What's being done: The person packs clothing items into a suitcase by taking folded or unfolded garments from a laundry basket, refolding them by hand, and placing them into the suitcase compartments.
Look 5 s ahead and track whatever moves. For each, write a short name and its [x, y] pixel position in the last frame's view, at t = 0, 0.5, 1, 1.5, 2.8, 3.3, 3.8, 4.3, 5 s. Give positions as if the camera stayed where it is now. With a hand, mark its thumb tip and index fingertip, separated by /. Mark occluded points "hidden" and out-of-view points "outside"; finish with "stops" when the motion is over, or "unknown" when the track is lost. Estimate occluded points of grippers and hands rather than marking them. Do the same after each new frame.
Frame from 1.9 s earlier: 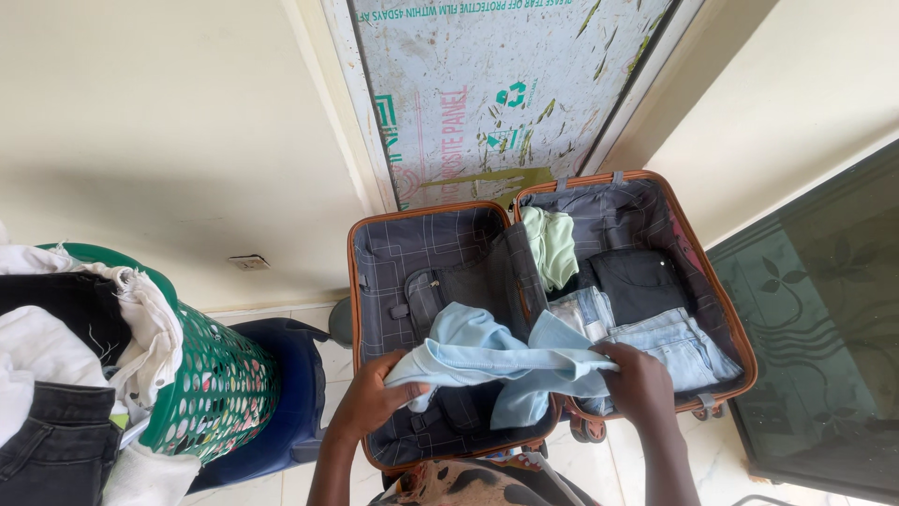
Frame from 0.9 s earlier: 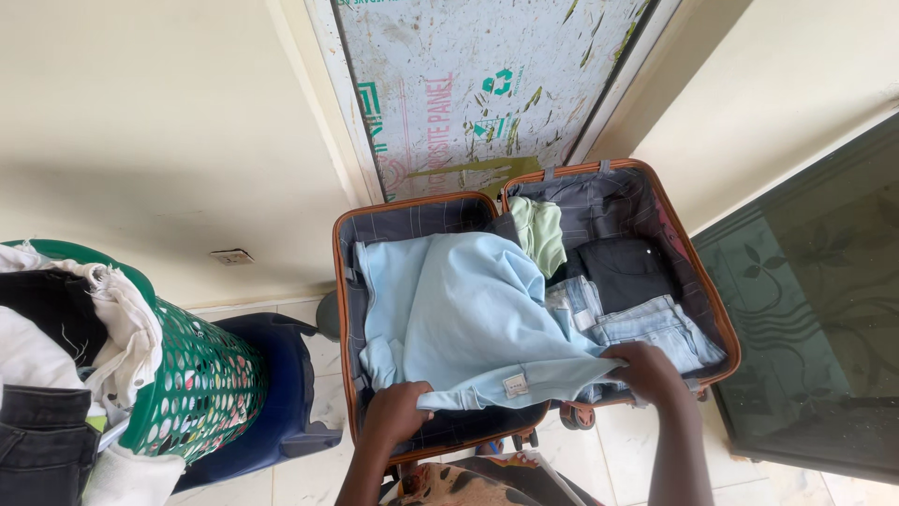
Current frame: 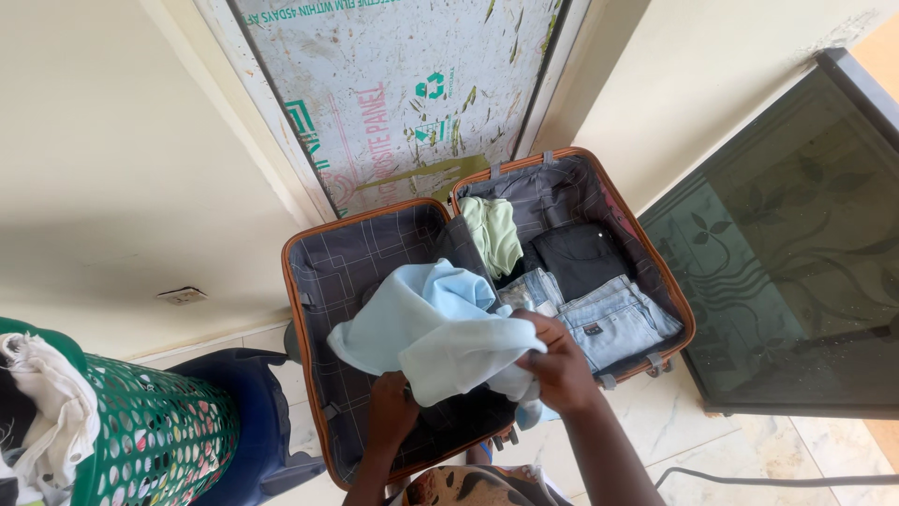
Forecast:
light blue T-shirt with black lettering: [438, 332] [483, 324] [491, 316] [608, 129] [511, 251] [510, 262] [513, 270] [524, 280] [541, 287]
left hand: [421, 385]/[416, 372] [509, 368]/[500, 356] [504, 351]/[492, 339] [354, 178]/[366, 159] [408, 311]/[373, 301] [429, 343]/[425, 352] [361, 361]/[359, 362] [443, 362]/[442, 354] [464, 381]/[455, 366]
right hand: [516, 354]/[509, 343] [515, 284]/[510, 275] [541, 295]/[525, 283] [769, 31]/[780, 20] [650, 250]/[667, 226] [611, 270]/[639, 263] [697, 274]/[688, 270] [537, 294]/[550, 278] [446, 367]/[461, 339]

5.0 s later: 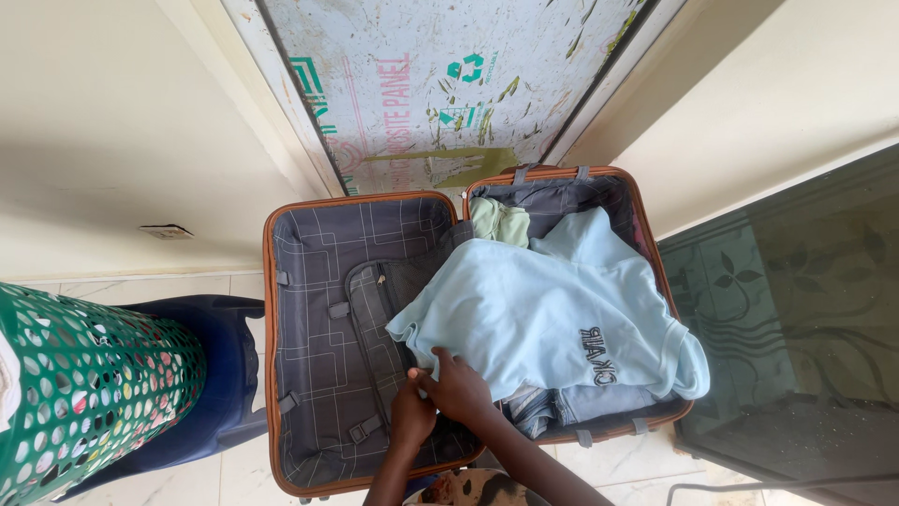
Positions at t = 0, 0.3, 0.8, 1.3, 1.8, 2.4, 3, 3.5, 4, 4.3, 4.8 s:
light blue T-shirt with black lettering: [541, 312] [556, 311] [572, 310] [567, 314] [583, 320] [586, 318] [588, 320] [581, 320] [507, 343] [490, 350] [496, 346]
left hand: [434, 388]/[430, 369] [413, 367]/[426, 383] [468, 361]/[459, 349] [413, 336]/[407, 317] [431, 343]/[434, 345] [434, 342]/[441, 344] [424, 343]/[433, 343] [418, 356]/[419, 348] [335, 368]/[335, 361] [335, 373]/[331, 362] [338, 381]/[334, 365]
right hand: [418, 373]/[442, 345] [449, 362]/[440, 355] [451, 346]/[478, 313] [512, 350]/[508, 346] [481, 365]/[490, 329] [459, 359]/[467, 352] [464, 369]/[453, 351] [454, 359]/[458, 331] [525, 304]/[531, 282] [562, 308]/[566, 278] [552, 287]/[548, 280]

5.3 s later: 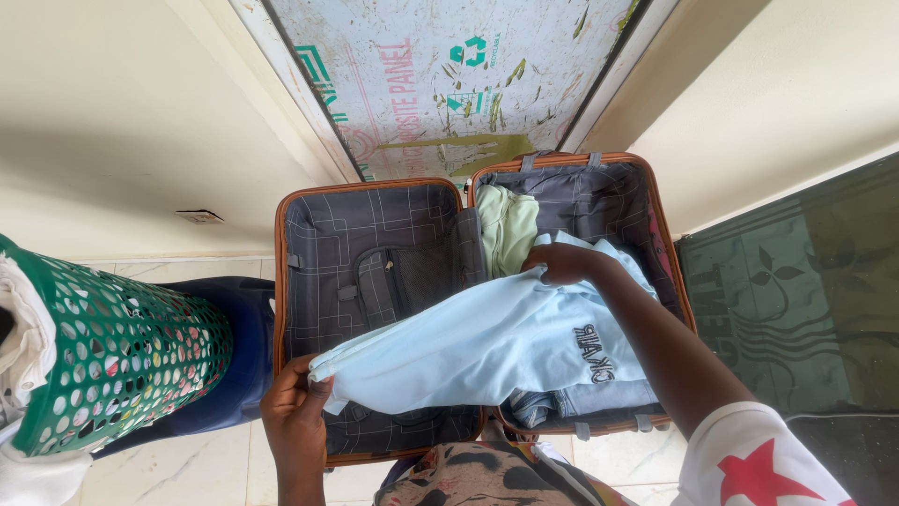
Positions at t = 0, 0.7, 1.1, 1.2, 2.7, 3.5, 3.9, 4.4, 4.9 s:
light blue T-shirt with black lettering: [492, 337] [499, 306] [400, 331] [405, 326] [482, 299] [490, 290] [496, 290] [490, 286] [490, 284]
left hand: [327, 373]/[326, 359] [258, 368]/[255, 350] [149, 348]/[173, 344] [169, 328]/[187, 330] [356, 374]/[349, 381] [600, 346]/[586, 320] [574, 324]/[564, 326] [558, 317]/[543, 299] [554, 318]/[543, 296]
right hand: [549, 282]/[521, 274] [653, 302]/[651, 261] [684, 285]/[672, 256] [689, 271]/[675, 245] [631, 346]/[619, 331] [644, 356]/[642, 341] [671, 327]/[670, 316] [626, 268]/[639, 252] [621, 197]/[631, 184]

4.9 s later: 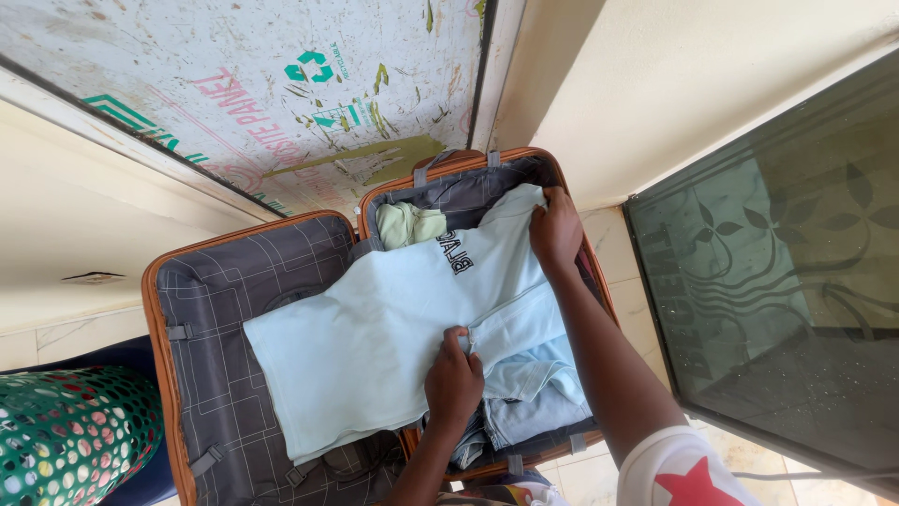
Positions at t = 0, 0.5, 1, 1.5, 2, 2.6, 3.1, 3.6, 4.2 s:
left hand: [475, 354]/[460, 331] [481, 356]/[464, 334] [512, 389]/[513, 380] [500, 352]/[476, 342] [479, 330]/[467, 329] [362, 387]/[326, 383] [308, 422]/[315, 446] [268, 394]/[292, 394] [250, 342]/[263, 348]
right hand: [533, 207]/[541, 192] [525, 241]/[526, 218] [560, 411]/[562, 362] [568, 290]/[569, 298] [566, 314]/[564, 292] [506, 336]/[521, 310] [310, 481]/[289, 429] [295, 451]/[286, 433] [285, 467]/[280, 429]

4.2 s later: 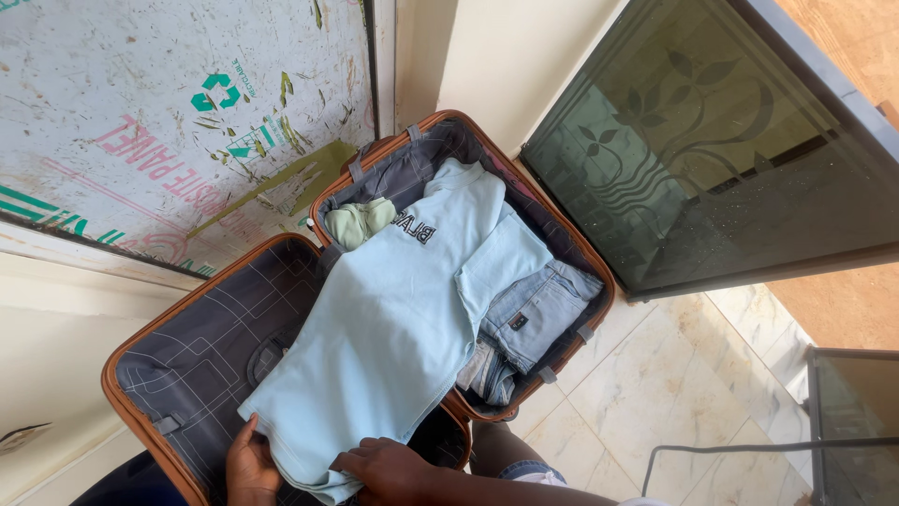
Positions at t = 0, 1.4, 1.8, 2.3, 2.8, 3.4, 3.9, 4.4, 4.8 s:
light blue T-shirt with black lettering: [393, 323] [468, 261] [450, 265] [433, 269] [447, 264] [435, 277] [423, 285] [424, 291] [435, 311]
left hand: [257, 414]/[271, 416] [440, 186]/[419, 182] [362, 270]/[331, 264] [347, 268]/[333, 270] [360, 241]/[352, 248] [330, 266]/[320, 270] [338, 301]/[337, 325] [402, 387]/[401, 394] [401, 409]/[403, 421]
right hand: [358, 498]/[335, 469] [546, 265]/[577, 227] [451, 380]/[456, 328] [452, 383]/[466, 361] [460, 356]/[458, 346] [451, 365]/[451, 389] [478, 333]/[487, 325] [515, 252]/[516, 248] [514, 238]/[531, 224]

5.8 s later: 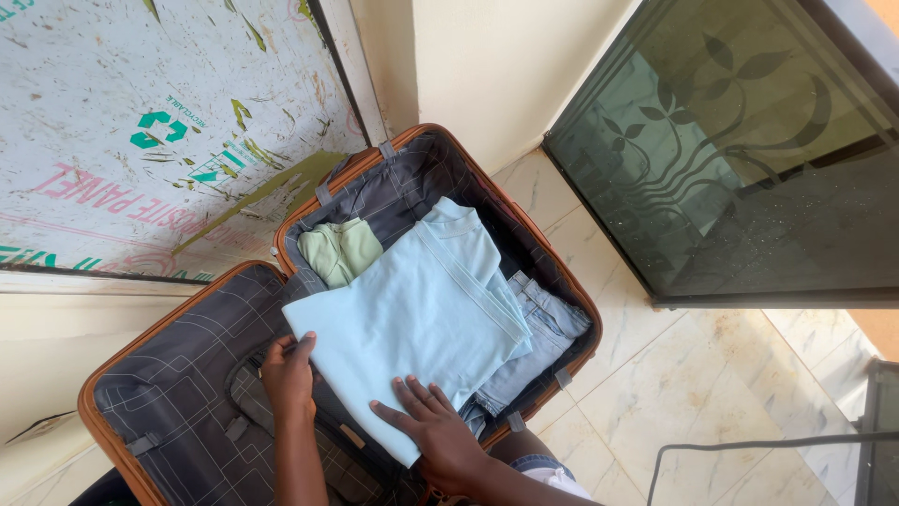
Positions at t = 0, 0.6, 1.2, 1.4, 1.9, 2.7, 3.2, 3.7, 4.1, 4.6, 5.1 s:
light blue T-shirt with black lettering: [414, 326] [466, 301] [457, 282] [457, 282] [455, 281] [450, 279] [444, 283] [441, 289] [443, 297] [441, 315] [444, 310]
left hand: [313, 335]/[308, 338] [462, 228]/[446, 214] [462, 364]/[454, 353] [460, 361]/[447, 349] [468, 361]/[462, 366] [457, 353]/[456, 338] [469, 357]/[469, 341] [445, 351]/[439, 339] [458, 373]/[458, 373] [457, 379]/[452, 374] [469, 381]/[446, 371]
right hand: [428, 455]/[375, 402] [516, 334]/[501, 342] [484, 355]/[499, 333] [476, 357]/[494, 330] [477, 355]/[480, 345] [470, 360]/[465, 356] [484, 382]/[484, 383] [498, 334]/[501, 304] [509, 335]/[506, 303] [404, 304]/[392, 278] [406, 292]/[394, 267]

